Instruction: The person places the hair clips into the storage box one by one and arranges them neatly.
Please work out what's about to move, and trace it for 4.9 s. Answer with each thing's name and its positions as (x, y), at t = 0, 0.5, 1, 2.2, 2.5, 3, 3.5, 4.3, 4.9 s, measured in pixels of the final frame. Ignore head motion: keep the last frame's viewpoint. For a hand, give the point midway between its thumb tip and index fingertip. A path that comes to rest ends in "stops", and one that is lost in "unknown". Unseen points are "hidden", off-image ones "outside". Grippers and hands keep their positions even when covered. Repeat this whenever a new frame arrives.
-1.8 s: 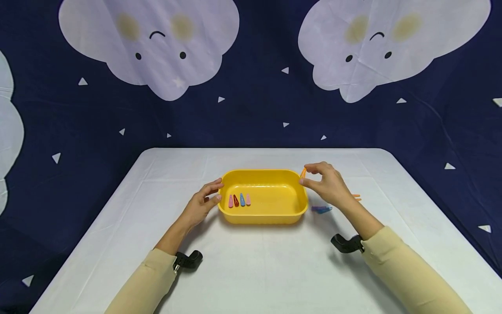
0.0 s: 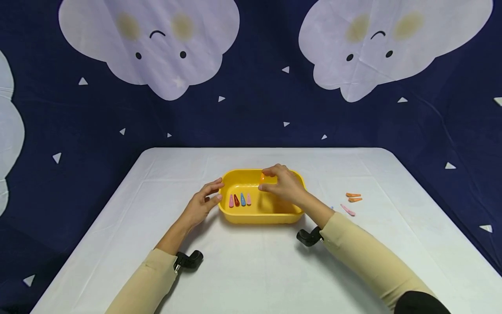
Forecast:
orange hair clip: (262, 178) (255, 180) (253, 184) (254, 195) stops
right hand: (261, 180) (255, 181) (252, 185) (253, 197) (253, 198) (253, 200) (253, 200) (253, 196) (257, 185)

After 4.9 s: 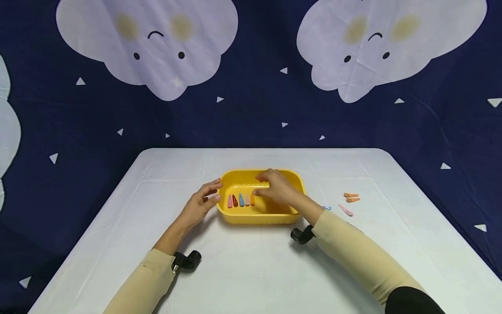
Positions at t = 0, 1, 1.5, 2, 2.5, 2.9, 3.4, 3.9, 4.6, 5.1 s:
right hand: (255, 185) (290, 175) (306, 180) (321, 190) (326, 204) (328, 208) (327, 212) (323, 212) (323, 208) (324, 202)

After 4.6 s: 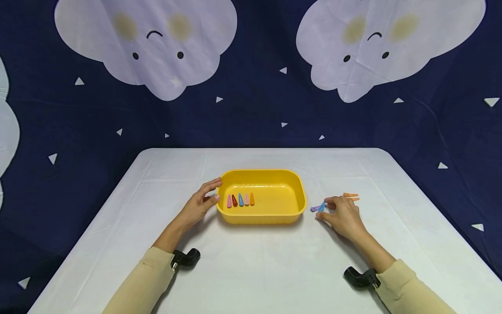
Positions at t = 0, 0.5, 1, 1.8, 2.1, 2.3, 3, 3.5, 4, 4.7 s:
blue hair clip: (322, 208) (323, 202) (317, 190) (293, 181) (285, 179) (280, 178) (266, 179) (259, 181) (256, 186) (257, 193)
right hand: (323, 208) (323, 202) (318, 191) (293, 181) (285, 180) (280, 179) (266, 179) (259, 181) (255, 186) (256, 194)

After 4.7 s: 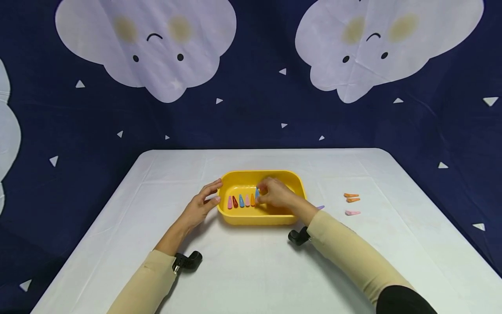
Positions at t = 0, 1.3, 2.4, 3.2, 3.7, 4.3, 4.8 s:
right hand: (257, 195) (257, 201) (256, 201) (261, 187) (274, 180) (298, 179) (318, 183)

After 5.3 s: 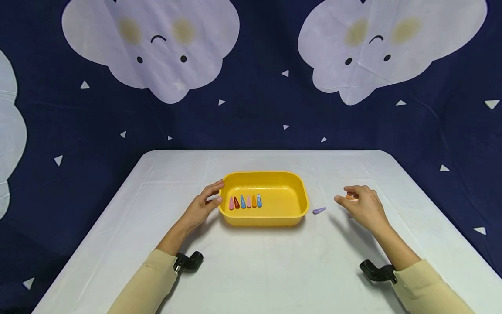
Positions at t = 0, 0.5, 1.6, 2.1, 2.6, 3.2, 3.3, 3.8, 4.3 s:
right hand: (342, 193) (347, 200) (355, 215) stops

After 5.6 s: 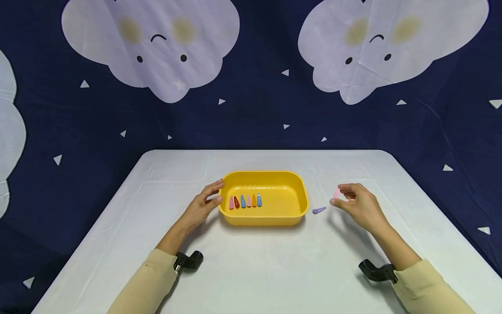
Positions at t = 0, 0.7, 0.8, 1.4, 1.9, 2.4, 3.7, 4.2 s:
light pink hair clip: (336, 193) (317, 181) (313, 181) (294, 177) (281, 179) (270, 182) (266, 194) (265, 198)
right hand: (336, 193) (316, 182) (312, 181) (293, 178) (280, 180) (269, 184) (264, 196) (264, 201)

